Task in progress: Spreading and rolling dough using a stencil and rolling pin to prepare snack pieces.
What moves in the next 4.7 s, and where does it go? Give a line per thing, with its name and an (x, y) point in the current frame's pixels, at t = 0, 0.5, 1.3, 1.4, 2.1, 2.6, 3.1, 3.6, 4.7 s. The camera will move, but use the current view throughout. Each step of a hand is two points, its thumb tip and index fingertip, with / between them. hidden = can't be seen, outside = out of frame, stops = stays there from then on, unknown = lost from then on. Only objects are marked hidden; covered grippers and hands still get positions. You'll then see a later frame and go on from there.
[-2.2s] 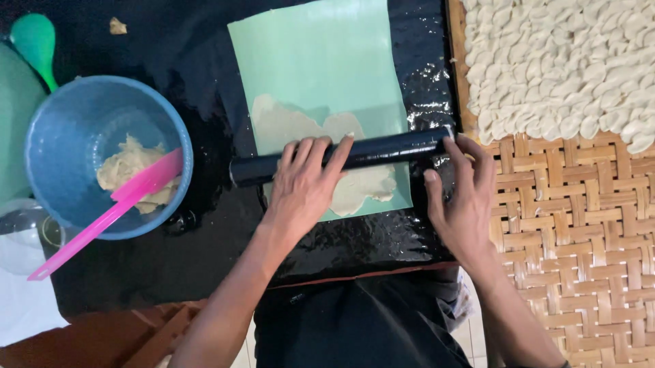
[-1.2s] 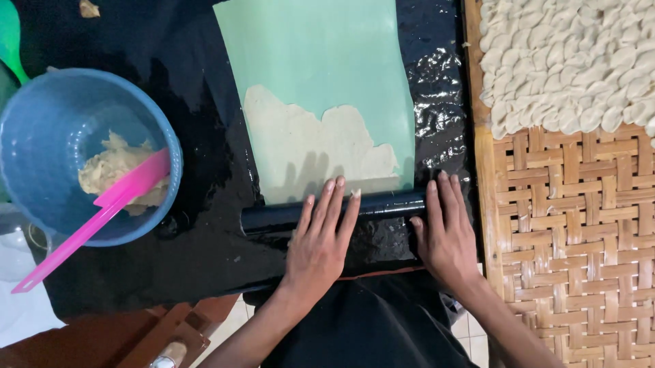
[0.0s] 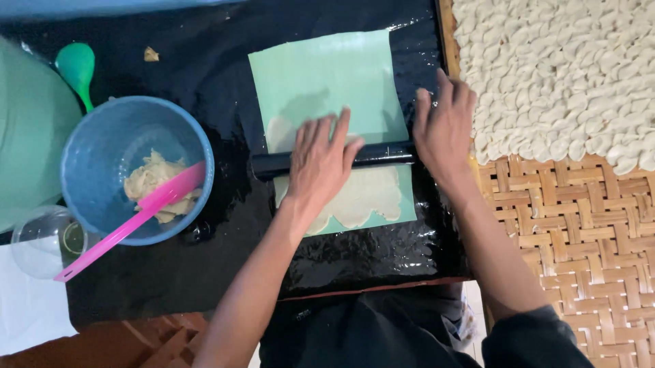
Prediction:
black rolling pin: (340, 158) (343, 129) (312, 116) stops
pink spatula: (138, 217) (138, 217) (131, 194) (112, 189) (113, 180) (124, 160) (142, 175) (216, 168) (353, 206)
blue plastic bowl: (137, 171) (137, 171) (137, 171) (137, 171) (104, 111) (113, 107) (123, 123) (145, 153) (145, 153)
small dollop of dough: hidden hidden hidden hidden hidden hidden (195, 126) (252, 123) (405, 205)
left hand: (360, 142)/(344, 110) (340, 152)/(335, 117) (151, 181)/(142, 177) (133, 183)/(123, 164) (142, 162)/(146, 169) (155, 149)/(157, 153) (167, 153)/(158, 166) (213, 185)/(213, 191) (331, 212)/(371, 199)
right hand: (423, 93)/(442, 70) (417, 197)/(423, 180) (258, 166)/(262, 147) (230, 159)/(235, 138) (195, 165)/(206, 160) (193, 162)/(204, 155) (197, 162)/(213, 158) (276, 189)/(277, 164) (426, 219)/(416, 203)

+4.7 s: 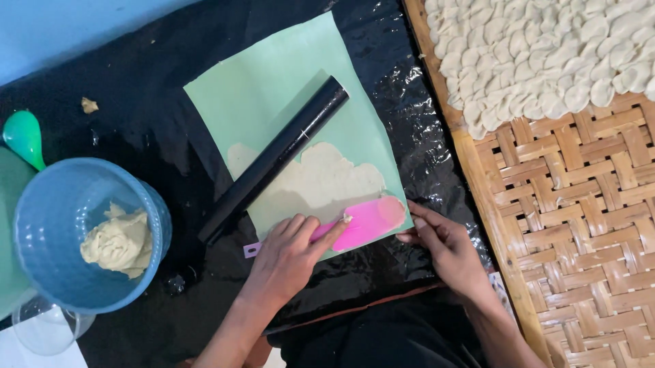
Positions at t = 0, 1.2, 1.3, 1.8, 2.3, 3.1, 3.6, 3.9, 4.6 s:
black rolling pin: (273, 160) (273, 160) (273, 160) (273, 160) (272, 149) (338, 221) (332, 212) (324, 211) (329, 218)
pink spatula: (330, 230) (310, 229) (320, 232) (298, 215) (179, 198) stops
small dollop of dough: (391, 211) (383, 209) (383, 211) (357, 212) stops
left hand: (310, 240)/(347, 217) (300, 239)/(333, 206) (304, 242)/(340, 213) (292, 231)/(313, 190) (251, 203)/(233, 170) (312, 244)/(320, 209) (331, 201)/(298, 165) (332, 207)/(302, 168) (337, 228)/(314, 191)
right hand: (416, 221)/(403, 204) (415, 220)/(409, 201) (414, 218)/(406, 200) (411, 217)/(404, 198) (412, 215)/(406, 196) (409, 189)/(408, 163) (365, 170)/(365, 131) (364, 164)/(368, 124) (377, 201)/(380, 158)

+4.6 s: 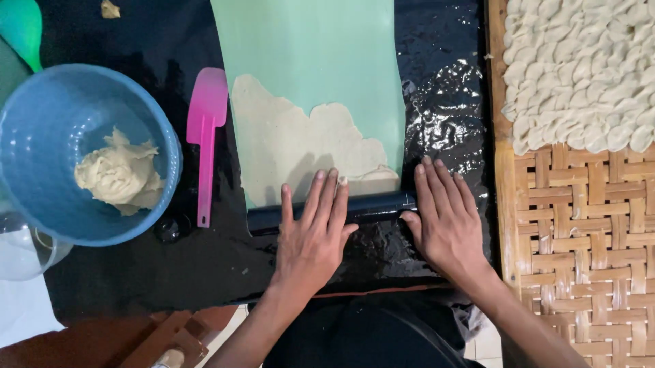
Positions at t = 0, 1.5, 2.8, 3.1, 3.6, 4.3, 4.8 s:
black rolling pin: (345, 212) (337, 157) (344, 211) (345, 197) (340, 185) (335, 155) (334, 127)
left hand: (355, 227)/(343, 183) (354, 154)/(332, 117) (346, 235)/(342, 198) (366, 210)/(340, 163) (367, 185)/(340, 137) (367, 141)/(339, 97) (357, 60)/(324, 9)
right hand: (404, 210)/(421, 167) (411, 81)/(429, 49) (404, 221)/(423, 177) (407, 203)/(431, 155) (407, 163)/(425, 119) (405, 134)/(423, 86) (420, 40)/outside

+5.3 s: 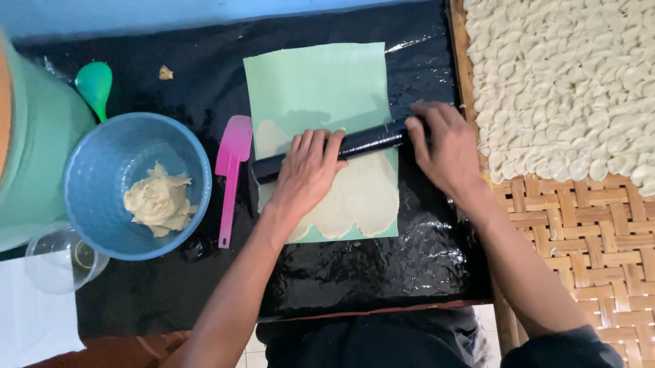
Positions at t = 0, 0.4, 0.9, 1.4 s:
black rolling pin: (338, 149) (336, 178) (336, 144) (334, 134)
left hand: (345, 167)/(341, 133) (350, 194)/(342, 161) (354, 102)/(328, 63) (340, 151)/(345, 118)
right hand: (417, 115)/(420, 108) (400, 181)/(410, 147) (396, 104)/(408, 75) (413, 92)/(415, 98)

